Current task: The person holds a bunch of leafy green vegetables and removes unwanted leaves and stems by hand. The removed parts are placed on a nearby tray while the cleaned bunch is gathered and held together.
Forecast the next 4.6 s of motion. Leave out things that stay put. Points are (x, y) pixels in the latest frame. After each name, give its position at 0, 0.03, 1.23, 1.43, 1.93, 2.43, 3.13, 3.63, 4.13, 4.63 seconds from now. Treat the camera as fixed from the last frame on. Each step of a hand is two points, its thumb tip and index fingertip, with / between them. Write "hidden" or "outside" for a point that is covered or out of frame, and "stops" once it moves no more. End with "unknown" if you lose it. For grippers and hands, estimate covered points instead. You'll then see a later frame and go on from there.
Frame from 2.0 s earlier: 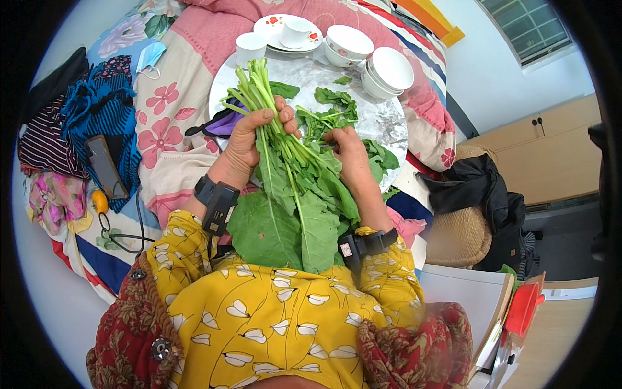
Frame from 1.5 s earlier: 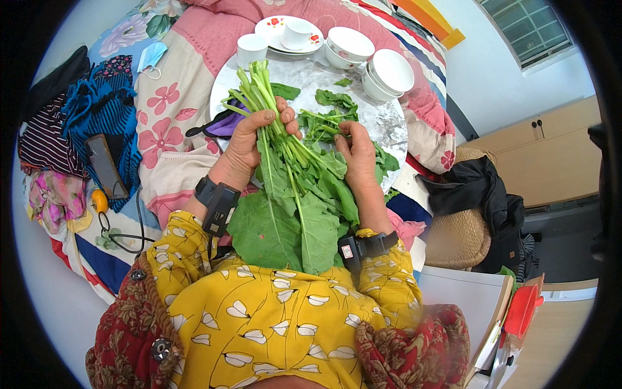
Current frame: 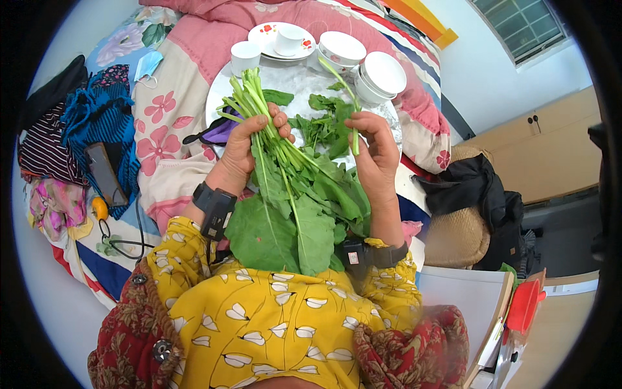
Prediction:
thin green stalk: (352, 97) (352, 98) (307, 98) (284, 115) hidden hidden hidden hidden hidden hidden
thin green stalk: hidden hidden hidden hidden hidden (319, 151) (319, 151) (320, 144) (282, 94) (277, 122)
left hand: (262, 120)/(273, 112) (262, 120)/(273, 112) (265, 118)/(278, 110) (263, 118)/(280, 111) (260, 120)/(268, 111) (243, 128)/(251, 117) (240, 132)/(249, 122) (244, 127)/(260, 117) (269, 119)/(281, 102) (266, 122)/(273, 104)
right hand: (354, 138)/(354, 123) (355, 138)/(356, 124) (318, 113)/(316, 97) (291, 126)/(294, 117) (306, 158)/(308, 142) (352, 202)/(352, 190) (349, 146)/(346, 140) (347, 144)/(348, 137) (319, 117)/(323, 116) (305, 151)/(308, 135)

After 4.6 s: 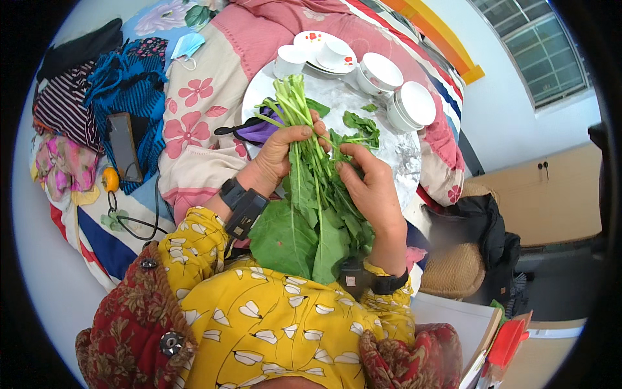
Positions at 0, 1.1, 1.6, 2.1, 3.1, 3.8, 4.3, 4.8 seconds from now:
bunch of leafy greens: (311, 187) (317, 201) (318, 204) (316, 201) (312, 194) stops
leafy green sprig: (362, 127) (362, 127) (362, 127) (362, 127) (374, 159) (380, 140) (368, 123) (338, 135)
left hand: (306, 132)/(315, 116) (286, 137)/(299, 125) (282, 141)/(294, 126) (285, 141)/(300, 127) (298, 129)/(313, 120) (300, 129)/(316, 122) (304, 130)/(330, 119) (304, 132)/(330, 111)
right hand: (339, 168)/(343, 152) (401, 187)/(398, 180) (379, 200)/(377, 191) (378, 174)/(373, 162) (396, 152)/(399, 146) (399, 148)/(403, 137) (389, 137)/(396, 125) (352, 156)/(348, 144)

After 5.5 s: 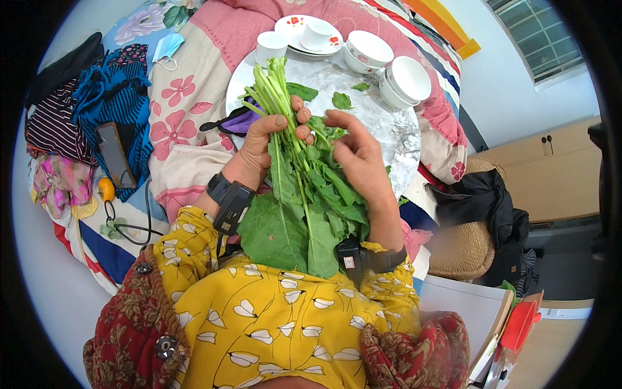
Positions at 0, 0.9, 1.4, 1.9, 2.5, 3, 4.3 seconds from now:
leafy green sprig: (340, 131) (340, 131) (340, 131) (340, 131) (380, 104) (382, 116) (358, 105)
left hand: (279, 121)/(295, 104) (273, 121)/(287, 108) (273, 123)/(287, 110) (281, 120)/(290, 110) (273, 126)/(287, 115) (274, 125)/(290, 112) (286, 120)/(318, 107)
right hand: (333, 144)/(329, 117) (368, 170)/(366, 162) (332, 171)/(330, 154) (342, 157)/(338, 146) (373, 133)/(378, 133) (389, 129)/(386, 128) (359, 127)/(351, 114)

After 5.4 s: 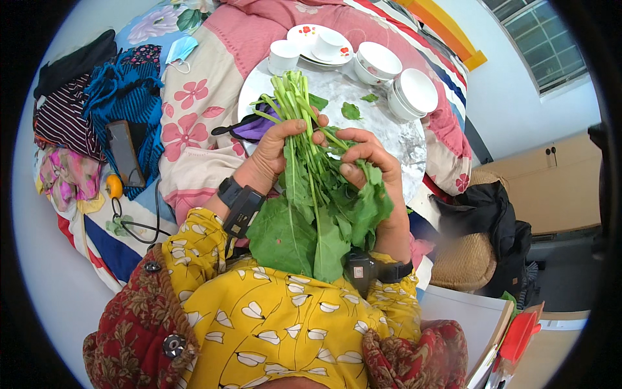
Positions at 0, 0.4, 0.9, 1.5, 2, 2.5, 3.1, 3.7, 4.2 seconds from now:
leafy green sprig: (360, 175) (370, 180) (368, 199) (356, 197) (349, 192) (349, 191) hidden hidden hidden
leafy green sprig: (361, 146) (361, 146) (361, 146) (361, 146) (358, 140) (417, 135) (335, 117) (337, 157) (332, 162)
left hand: (300, 125)/(315, 110) (295, 124)/(311, 111) (296, 124)/(308, 113) (286, 127)/(302, 118) (286, 125)/(313, 114) (293, 123)/(319, 114) (301, 124)/(326, 111) (290, 128)/(310, 111) (288, 127)/(316, 113)
right hand: (341, 171)/(346, 162) (371, 205)/(371, 199) (389, 219)/(379, 212) (372, 155)/(369, 147) (364, 149)/(367, 144) (413, 141)/(414, 136) (333, 134)/(336, 124) (348, 171)/(350, 157) (382, 147)/(381, 137)

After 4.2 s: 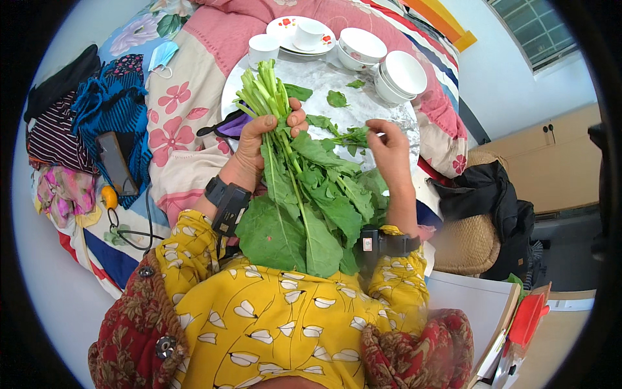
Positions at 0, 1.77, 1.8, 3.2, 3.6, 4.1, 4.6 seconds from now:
bunch of leafy greens: (299, 182) (298, 178) (298, 178) (281, 162) (300, 169) (300, 168) (299, 158)
leafy green sprig: (354, 139) (306, 136) (310, 138) hidden hidden hidden hidden
long green leaf: (297, 91) (297, 91) (297, 91) (295, 107) (371, 105) hidden hidden
left hand: (268, 121)/(297, 103) (277, 120)/(298, 107) (274, 121)/(297, 106) (266, 134)/(284, 118) (280, 122)/(300, 108) (296, 108)/(312, 103) (302, 117)/(305, 98)
right hand: (371, 133)/(370, 123) (332, 146)/(331, 140) (337, 143)/(336, 138) (310, 108)/(309, 103) (373, 93)/(371, 91) (293, 155)/(318, 101) (293, 150)/(299, 114)

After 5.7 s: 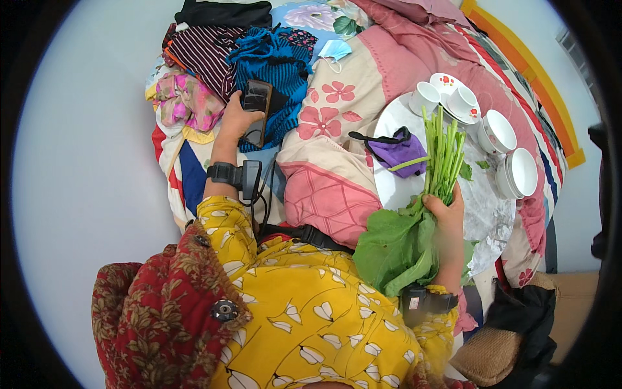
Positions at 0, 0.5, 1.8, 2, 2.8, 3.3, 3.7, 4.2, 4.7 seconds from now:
bunch of leafy greens: (426, 207) (425, 208) (442, 209) (444, 213) (441, 212) (447, 212) (456, 206) (427, 203) (417, 208)
left hand: (262, 114)/(238, 92) (268, 111)/(243, 91) (454, 195)/(458, 179) (361, 121)/(363, 102) (271, 118)/(245, 91) (399, 104)/(408, 105) (480, 189)/(482, 182) (440, 146)/(452, 148) (433, 154)/(443, 151)
right hand: (427, 197)/(436, 175) (427, 197)/(436, 174) (443, 202)/(459, 181) (448, 203)/(460, 184) (447, 202)/(461, 184) (452, 202)/(467, 185) (459, 201)/(476, 178) (426, 194)/(461, 159) (435, 196)/(471, 158)

